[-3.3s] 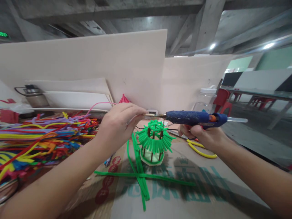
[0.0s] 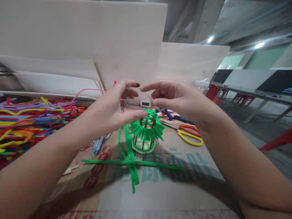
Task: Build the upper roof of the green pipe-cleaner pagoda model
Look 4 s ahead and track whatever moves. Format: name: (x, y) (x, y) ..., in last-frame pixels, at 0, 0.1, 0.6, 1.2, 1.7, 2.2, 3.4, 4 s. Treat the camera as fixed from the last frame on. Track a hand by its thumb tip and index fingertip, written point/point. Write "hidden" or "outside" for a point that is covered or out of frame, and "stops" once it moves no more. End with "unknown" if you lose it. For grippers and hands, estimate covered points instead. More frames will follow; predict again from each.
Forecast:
short wooden stick: (150, 97) (161, 93) (156, 103) (160, 110) (158, 112) (157, 113) (155, 114) (155, 111)
green pipe-cleaner pagoda: (146, 131) (146, 131) (152, 131) (156, 134) (155, 134) (155, 135) (154, 134) (153, 132)
left hand: (144, 114)/(141, 91) (145, 120)/(140, 100) (154, 131)/(153, 115) (154, 138)/(154, 120) (154, 138)/(154, 120) (153, 137)/(154, 118) (154, 137)/(154, 117) (154, 134)/(153, 117)
right hand: (149, 104)/(145, 96) (156, 96)/(152, 92) (152, 99)/(154, 101) (156, 106)/(160, 109) (153, 108)/(157, 113) (154, 109)/(156, 114) (152, 112)/(154, 115) (153, 107)/(149, 105)

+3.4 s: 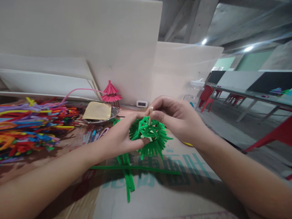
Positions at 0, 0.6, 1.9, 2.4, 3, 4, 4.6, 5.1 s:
green pipe-cleaner pagoda: (149, 137) (148, 135) (148, 139) (149, 141) (151, 144) (149, 143) (149, 144) (147, 142)
left hand: (150, 139)/(150, 119) (150, 136)/(149, 119) (143, 114)/(144, 121) (152, 116)/(160, 116) (152, 117)/(159, 118) (151, 116)/(160, 117) (151, 118)/(160, 118) (149, 116)/(156, 117)
right hand: (147, 114)/(149, 117) (148, 108)/(144, 106) (147, 99)/(146, 106) (148, 100)/(147, 107) (147, 102)/(146, 109) (151, 101)/(149, 101) (152, 102)/(147, 102) (153, 99)/(148, 95)

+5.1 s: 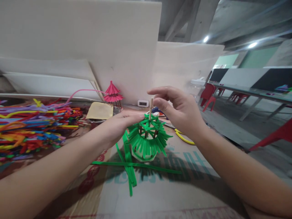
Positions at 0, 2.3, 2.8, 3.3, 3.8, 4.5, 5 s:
green pipe-cleaner pagoda: (147, 138) (144, 132) (143, 132) (144, 133) (146, 137) stops
left hand: (149, 115)/(156, 115) (145, 114)/(149, 115) (145, 112)/(147, 116) (146, 113)/(152, 115) (149, 115)/(157, 117) stops
right hand: (153, 98)/(148, 95) (158, 66)/(151, 80) (143, 109)/(142, 110) (142, 102)/(141, 109) (144, 102)/(144, 111) (143, 103)/(144, 112) (145, 94)/(141, 100)

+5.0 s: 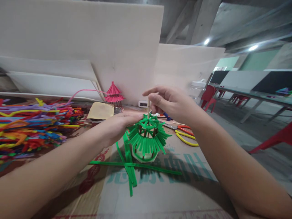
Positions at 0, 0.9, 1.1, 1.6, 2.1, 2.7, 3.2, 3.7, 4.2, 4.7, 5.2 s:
short wooden stick: (148, 108) (151, 107) (151, 106) (151, 105) (150, 106) (149, 107) (148, 105) (151, 103) (154, 104) (151, 107) (150, 108)
green pipe-cleaner pagoda: (147, 138) (147, 139) (148, 133) (147, 132) (146, 133) (147, 134) stops
left hand: (149, 115)/(157, 119) (148, 135)/(153, 128) (152, 131)/(152, 121) (149, 125)/(153, 119) (142, 110)/(148, 116) (148, 117)/(152, 121) (147, 114)/(152, 118) (145, 115)/(144, 114) (151, 127)/(153, 116) (145, 128)/(147, 116) (147, 128)/(151, 117)
right hand: (147, 95)/(142, 100) (157, 96)/(153, 97) (153, 100)/(148, 99) (148, 104)/(150, 109) (147, 104)/(148, 109) (146, 106)/(149, 111) (153, 90)/(149, 92) (150, 93)/(148, 95) (155, 90)/(154, 97) (150, 102)/(150, 106) (151, 97)/(150, 99)

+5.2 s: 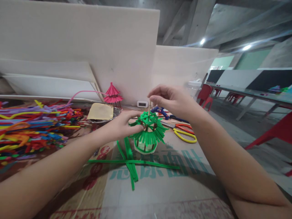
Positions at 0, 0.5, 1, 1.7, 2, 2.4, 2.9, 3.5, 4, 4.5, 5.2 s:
short wooden stick: (149, 107) (152, 103) (153, 104) (153, 103) (153, 103) (153, 103) (153, 103) (153, 103) (164, 119) (162, 112) (162, 111)
green pipe-cleaner pagoda: (148, 132) (148, 132) (148, 132) (148, 131) (148, 131) (148, 131) (148, 131) (151, 131) (160, 129) (159, 127) (158, 135)
left hand: (146, 126)/(150, 116) (145, 122)/(145, 111) (145, 123)/(145, 113) (144, 127)/(132, 134) (140, 111)/(135, 114) (150, 96)/(148, 99) (139, 91)/(135, 102) (158, 125)/(151, 100) (159, 133)/(161, 116) (163, 131)/(160, 113) (159, 118)/(162, 122)
right hand: (150, 98)/(149, 100) (153, 94)/(149, 93) (155, 95)/(154, 96) (166, 78)/(165, 82) (166, 82)/(164, 84) (166, 61)/(164, 73) (175, 74)/(172, 81) (165, 92)/(161, 93) (182, 85)/(175, 89) (169, 94)/(164, 97) (159, 102)/(158, 108)

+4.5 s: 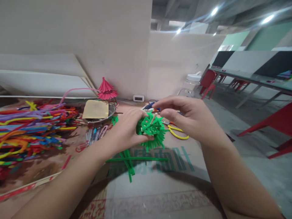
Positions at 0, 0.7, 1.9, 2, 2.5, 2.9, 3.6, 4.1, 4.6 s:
green pipe-cleaner pagoda: (151, 130) (149, 139) stops
long green pipe cleaner: (135, 158) (135, 158) (135, 158) (135, 158) (135, 158) (135, 158) (129, 160) (64, 151) hidden
bunch of green pipe cleaners: (127, 156) (127, 156) (127, 156) (127, 156) (127, 156) (127, 156) (127, 156) (122, 150) (96, 148)
left hand: (153, 138)/(152, 119) (150, 126)/(152, 128) (147, 126)/(157, 124) unknown
right hand: (156, 111)/(152, 110) (147, 115)/(146, 120) (150, 109)/(147, 111) (151, 109)/(146, 108) (159, 102)/(154, 103) (166, 99)/(160, 101) (170, 94)/(165, 102) (179, 105)/(174, 107) (169, 121)/(163, 111)

